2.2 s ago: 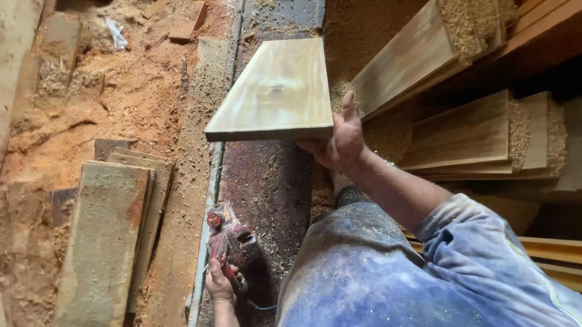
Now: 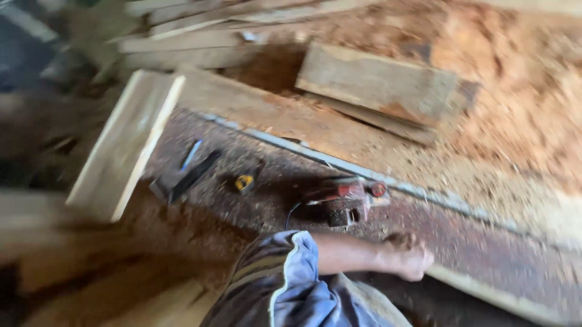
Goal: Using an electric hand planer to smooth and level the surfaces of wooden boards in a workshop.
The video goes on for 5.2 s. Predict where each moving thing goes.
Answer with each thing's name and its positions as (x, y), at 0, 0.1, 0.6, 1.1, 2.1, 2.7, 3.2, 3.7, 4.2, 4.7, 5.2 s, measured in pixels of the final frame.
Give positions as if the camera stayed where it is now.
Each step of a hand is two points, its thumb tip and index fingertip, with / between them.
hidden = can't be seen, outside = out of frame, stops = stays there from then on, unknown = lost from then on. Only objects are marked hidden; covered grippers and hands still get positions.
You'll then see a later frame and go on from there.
pale wooden board with a knot: (505, 300) (506, 287) (477, 309) outside (495, 314) outside outside outside outside outside outside
red electric hand planer: (346, 198) (346, 198) (346, 198) (346, 198) (346, 198) (346, 198) (346, 198) (346, 198) (348, 199) (369, 224) (407, 310)
left hand: (418, 265)/(419, 257) (419, 257)/(422, 250) (403, 312)/(394, 305) outside (401, 301)/(390, 288) (378, 299)/(388, 292) (382, 305)/(386, 299) (395, 288)/(408, 272) (345, 184)/(331, 202) (383, 208)/(362, 222) (406, 315)/(380, 307)
right hand: (548, 239)/(571, 222) (530, 278)/(561, 264) (370, 307)/(420, 304) outside/(478, 317) (369, 296)/(427, 311) (367, 272)/(399, 298) (374, 295)/(395, 305) (394, 286)/outside (395, 288)/outside (400, 292)/outside (410, 296)/outside

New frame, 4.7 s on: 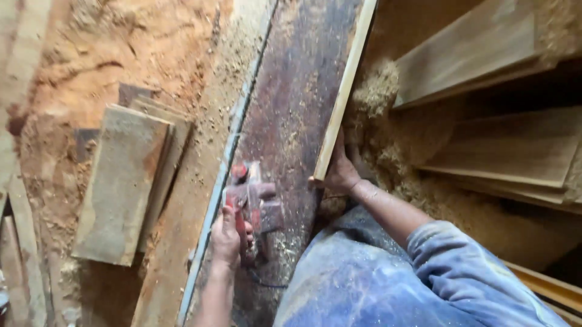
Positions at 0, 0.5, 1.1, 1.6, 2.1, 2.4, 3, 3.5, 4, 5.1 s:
pale wooden board with a knot: (348, 77) (349, 72) (350, 66) outside (351, 70) (355, 54) (331, 59) (330, 55) (332, 55) outside
red electric hand planer: (251, 207) (307, 197) (317, 166) (362, 37) outside (280, 59) (245, 218) (247, 222) (247, 221) (238, 206)
left hand: (224, 207)/(246, 220) (289, 229)/(300, 234) (305, 186)/(311, 201) (366, 5)/(363, 43) outside (269, 22)/(277, 64) (223, 233)/(239, 243) (223, 236)/(240, 243) (224, 236)/(240, 245) (311, 112)/(302, 107)
right hand: (308, 180)/(342, 122) (314, 166)/(340, 128) (335, 151)/(329, 131) (319, 165)/(334, 125) (319, 166)/(328, 137) (310, 168)/(336, 134) (329, 108)/(321, 118) (327, 103)/(315, 86) (327, 104)/(320, 92) (311, 31)/outside

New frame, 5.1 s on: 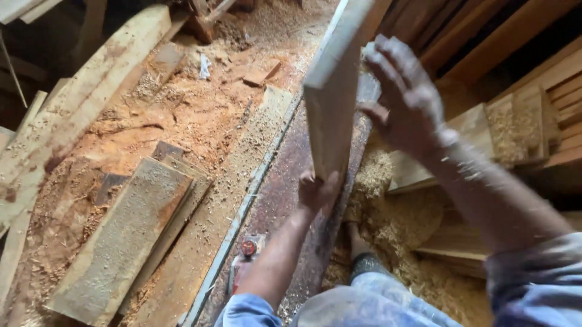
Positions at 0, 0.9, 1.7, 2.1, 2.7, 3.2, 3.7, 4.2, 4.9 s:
pale wooden board with a knot: (335, 86) (340, 157) (344, 140) (339, 147) (353, 175) (338, 178) (303, 173) stops
red electric hand planer: (246, 263) (246, 263) (251, 280) (252, 274) (248, 283) (249, 289) (271, 301) (298, 283) (237, 213)
left hand: (334, 172)/(325, 169) (338, 179)/(332, 176) (246, 282)/(240, 274) (246, 285)/(240, 277) (230, 287)/(243, 292) (231, 288)/(250, 302) (253, 315)/(273, 315) (284, 292)/(294, 291) (217, 213)/(232, 214)
right hand: (356, 112)/(367, 69) (339, 248)/(341, 227) (334, 183)/(343, 138) (331, 186)/(339, 150) (392, 217)/(362, 222) (348, 236)/(344, 248) (296, 227)/(290, 216) (292, 191)/(292, 169) (290, 189)/(292, 169)

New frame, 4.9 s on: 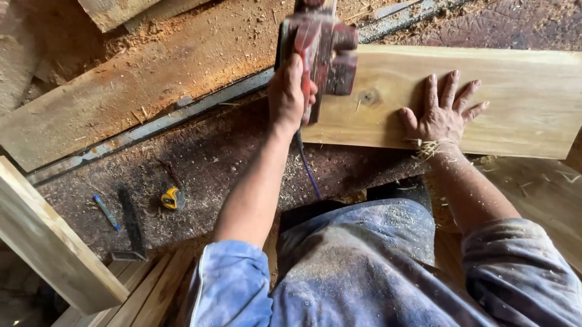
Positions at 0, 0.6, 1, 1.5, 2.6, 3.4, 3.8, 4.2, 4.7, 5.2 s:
pale wooden board with a knot: (441, 100) (441, 100) (441, 100) (441, 100) (512, 130) (469, 128) stops
red electric hand planer: (314, 55) (304, 167) (310, 113) (269, 72) (234, 178) (331, 190) (355, 220) (417, 211) (417, 213) (375, 223)
left hand: (293, 66)/(310, 77) (286, 199)/(297, 196) (289, 135)/(304, 142) (240, 84)/(268, 104) (209, 188)/(233, 186) (316, 212)/(311, 214) (339, 240)/(330, 235) (415, 230)/(398, 227) (416, 231)/(391, 231) (362, 245)/(350, 244)
right hand: (403, 107)/(434, 75) (403, 108)/(434, 75) (400, 106)/(435, 75) (403, 112)/(433, 78) (374, 196)/(378, 164) (403, 203)/(399, 201) (377, 255)/(374, 258) (378, 253)/(376, 253) stops

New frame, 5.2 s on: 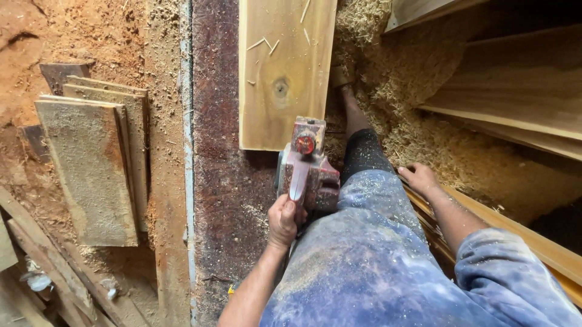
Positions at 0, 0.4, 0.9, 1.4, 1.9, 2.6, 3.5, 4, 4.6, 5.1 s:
red electric hand planer: (306, 173) (314, 87) outside outside (242, 188) (225, 154) outside outside (243, 170) (241, 125)
left hand: (294, 201)/(302, 207) (296, 108)/(303, 128) outside outside/(270, 11) (230, 214)/(244, 224) (213, 183)/(228, 192) (200, 2)/(220, 33) outside (227, 201)/(243, 208) (226, 152)/(242, 166)
right hand: (398, 169)/(407, 168) (406, 169)/(412, 170) (419, 162)/(422, 165) (413, 134)/(422, 138) (342, 124)/(350, 119) (310, 53)/(321, 56) (313, 59)/(326, 59) (314, 58)/(324, 57) (305, 56)/(316, 11) (308, 57)/(319, 14)

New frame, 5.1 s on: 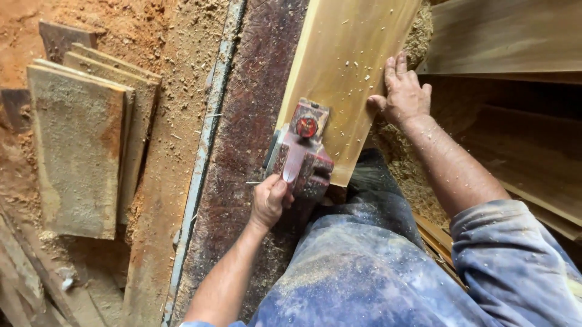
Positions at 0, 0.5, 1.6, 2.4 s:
red electric hand planer: (298, 154) (341, 48) (300, 204) (321, 150)
left hand: (283, 182)/(288, 194) (326, 61)/(325, 89) (287, 232)/(293, 241) (306, 175)/(309, 189)
right hand: (370, 95)/(390, 58) (370, 100)/(389, 60) (319, 146)/(317, 120) (359, 91)/(361, 53)

